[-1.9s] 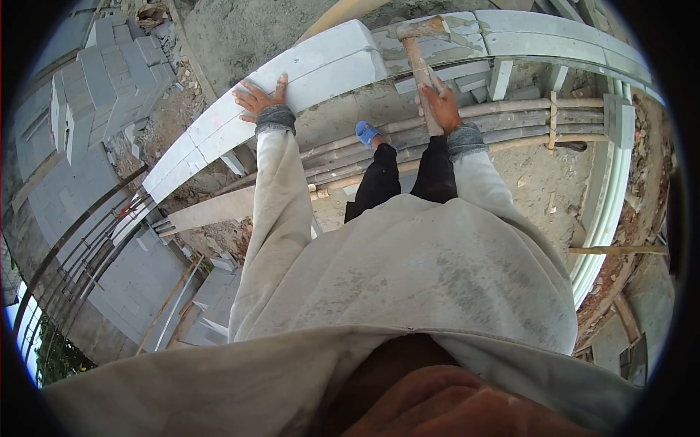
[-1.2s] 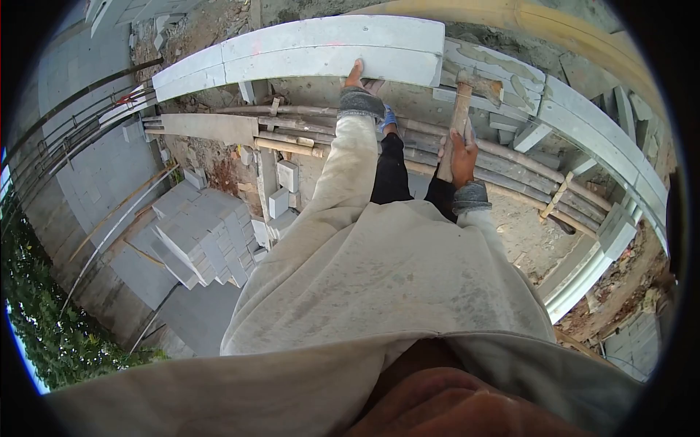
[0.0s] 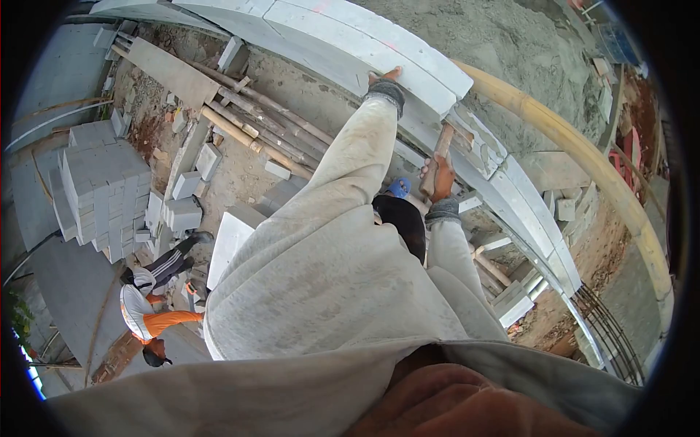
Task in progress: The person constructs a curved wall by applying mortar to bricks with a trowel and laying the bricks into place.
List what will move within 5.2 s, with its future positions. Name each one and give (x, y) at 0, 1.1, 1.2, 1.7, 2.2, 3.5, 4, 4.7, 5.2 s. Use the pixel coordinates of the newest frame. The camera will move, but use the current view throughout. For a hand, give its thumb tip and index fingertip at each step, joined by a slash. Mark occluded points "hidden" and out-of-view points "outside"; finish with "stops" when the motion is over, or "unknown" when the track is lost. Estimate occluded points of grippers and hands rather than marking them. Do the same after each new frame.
wooden-handled hammer: (444, 143) (353, 251) (348, 250) (294, 240) (251, 253) (260, 247) stops
mortar bucket: hidden (292, 336) (292, 336) (292, 336) (289, 336) (424, 221) (451, 208) (479, 235) (493, 243)
mortar trowel: hidden (275, 325) (275, 325) (275, 325) (275, 325) (458, 245) (458, 224) (497, 257) (511, 259)
left hand: (398, 68)/(369, 73) (365, 260)/(371, 256) (363, 262)/(366, 258) (320, 331)/(320, 317) (312, 330)/(310, 326) (400, 237)/(394, 229) (422, 230)/(424, 218) (455, 256)/(454, 251) (476, 248)/(477, 243)
right hand: (437, 156)/(436, 157) (391, 300)/(384, 281) (387, 295)/(380, 278) (305, 272)/(304, 255) (269, 263)/(262, 254) (447, 240)/(447, 229) (459, 239)/(461, 235) (491, 276)/(490, 265) (503, 279)/(503, 271)

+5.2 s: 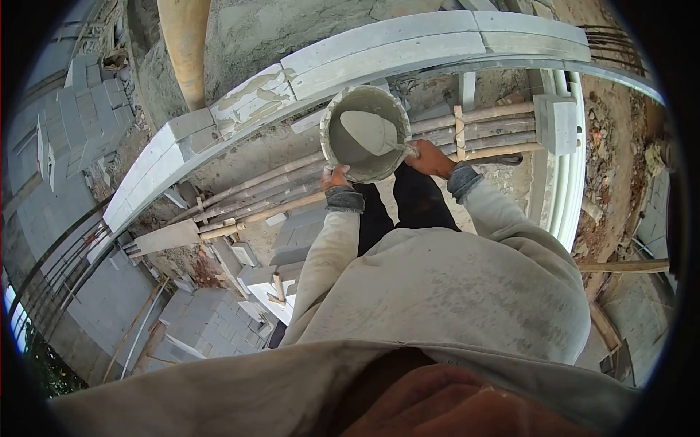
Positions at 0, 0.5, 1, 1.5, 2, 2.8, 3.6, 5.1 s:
mortar bucket: (365, 133) (340, 150) (315, 183) (303, 161) (315, 148) (326, 151) (351, 133) (350, 144)
mortar trowel: (375, 134) (407, 60) (305, 111) (321, 152) (327, 154) (287, 70) (361, 143) (380, 132)
left hand: (341, 166)/(337, 161) (326, 178)/(320, 173) (304, 206)/(301, 203) (301, 187)/(295, 179) (301, 180)/(298, 176) (315, 180)/(312, 179) (339, 171)/(334, 168) (345, 178)/(340, 175)
right hand: (407, 157)/(403, 146) (393, 98)/(401, 92) (331, 133)/(331, 126) (337, 166)/(339, 158) (352, 167)/(350, 157) (320, 86)/(323, 77) (390, 146)/(389, 139) (401, 152)/(406, 141)

